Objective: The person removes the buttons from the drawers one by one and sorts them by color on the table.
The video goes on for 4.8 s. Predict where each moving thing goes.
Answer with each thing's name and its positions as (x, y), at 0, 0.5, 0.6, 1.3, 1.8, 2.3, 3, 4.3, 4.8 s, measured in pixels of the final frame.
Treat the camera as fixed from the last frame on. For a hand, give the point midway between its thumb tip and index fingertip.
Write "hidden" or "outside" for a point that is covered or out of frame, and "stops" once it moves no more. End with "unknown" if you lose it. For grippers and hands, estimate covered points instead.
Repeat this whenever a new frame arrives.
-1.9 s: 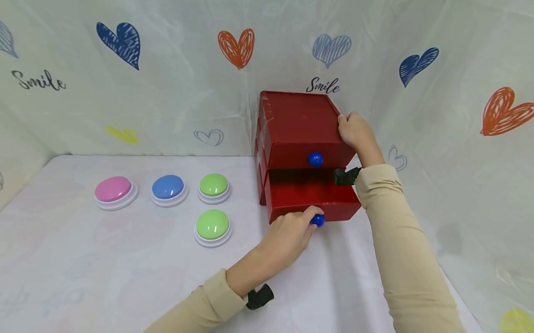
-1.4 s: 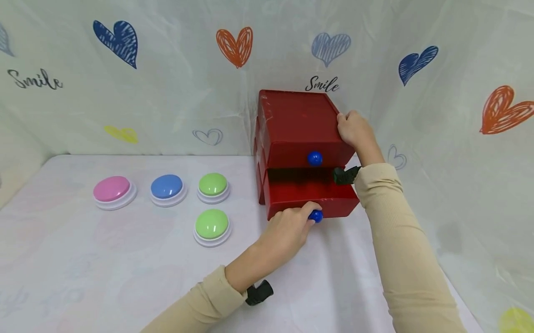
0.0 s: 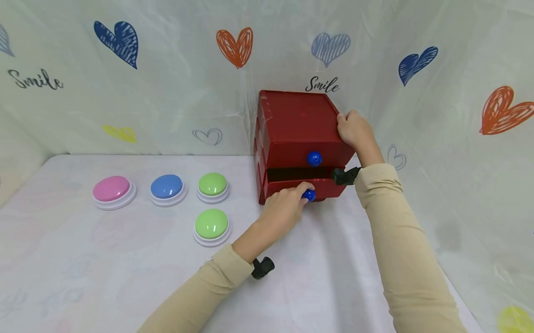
red drawer with blue knob: hidden hidden hidden (301, 196) (301, 196) (301, 196) (295, 197) (296, 203) (297, 206)
left hand: (309, 197) (307, 189) (307, 187) (305, 182) (304, 181) (307, 187) (295, 206) (301, 217) (300, 225)

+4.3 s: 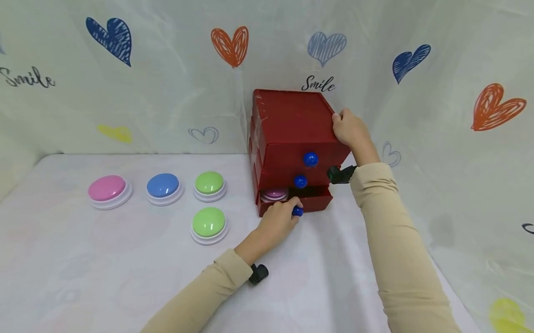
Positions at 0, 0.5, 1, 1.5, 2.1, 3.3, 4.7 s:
red drawer with blue knob: (295, 201) (295, 204) (296, 206) (297, 209) (297, 212) (300, 219) (300, 219)
pink button with white base: (275, 195) (275, 195) (275, 195) (275, 195) (275, 195) (275, 195) (279, 218)
left hand: (300, 215) (299, 223) (301, 229) (301, 235) (303, 242) (306, 255) (287, 220)

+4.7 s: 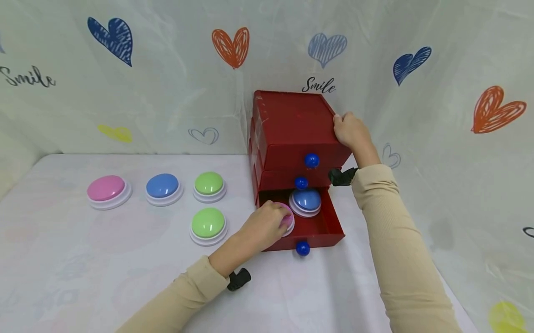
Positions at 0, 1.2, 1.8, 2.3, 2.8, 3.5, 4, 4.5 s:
pink button with white base: (279, 219) (279, 220) (278, 221) (283, 219) (284, 210) (252, 209) (208, 207) (177, 213)
left hand: (287, 222) (283, 222) (285, 222) (289, 222) (288, 216) (254, 213) (206, 213) (175, 217)

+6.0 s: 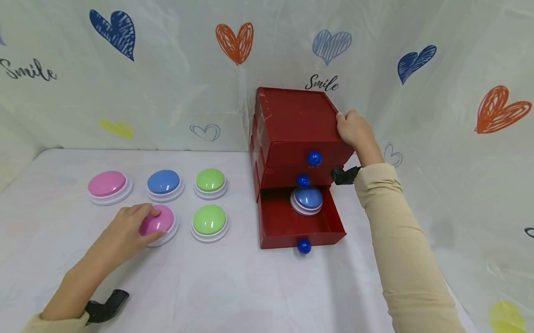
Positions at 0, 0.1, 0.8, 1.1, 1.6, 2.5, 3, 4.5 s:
pink button with white base: (156, 224) (153, 224) (127, 227) (111, 229) (98, 228) (94, 226) stops
left hand: (155, 227) (152, 226) (125, 229) (109, 231) (96, 229) (88, 227) (111, 218) (281, 204)

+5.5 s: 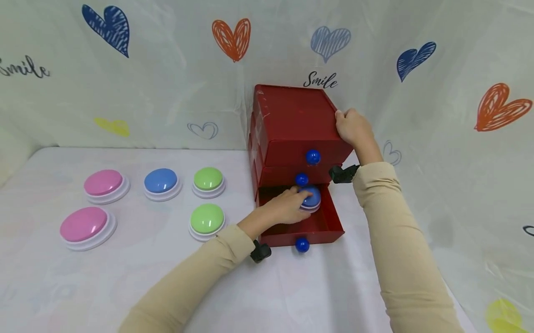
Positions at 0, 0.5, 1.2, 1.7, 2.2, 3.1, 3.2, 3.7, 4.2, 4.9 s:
blue button with white base: (306, 198) (307, 199) (307, 202) (306, 204) (307, 203) (307, 207) (307, 207) (304, 209) (266, 205) (201, 211)
left hand: (310, 205) (310, 201) (309, 205) (311, 207) (312, 204) (312, 208) (311, 209) (307, 209) (268, 208) (200, 211)

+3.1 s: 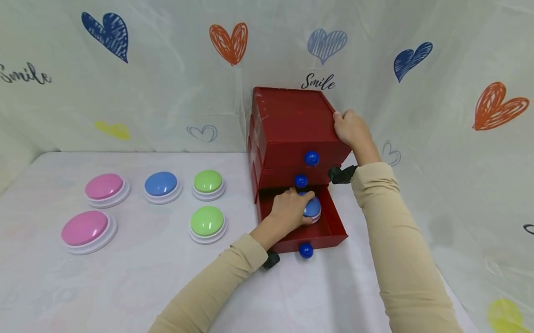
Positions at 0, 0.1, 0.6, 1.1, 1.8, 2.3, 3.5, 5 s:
blue button with white base: (307, 208) (307, 209) (304, 211) (265, 207) (201, 213) (166, 218) (164, 222) (156, 226)
left hand: (311, 210) (311, 211) (306, 211) (267, 210) (199, 214) (165, 218) (165, 224) (263, 261)

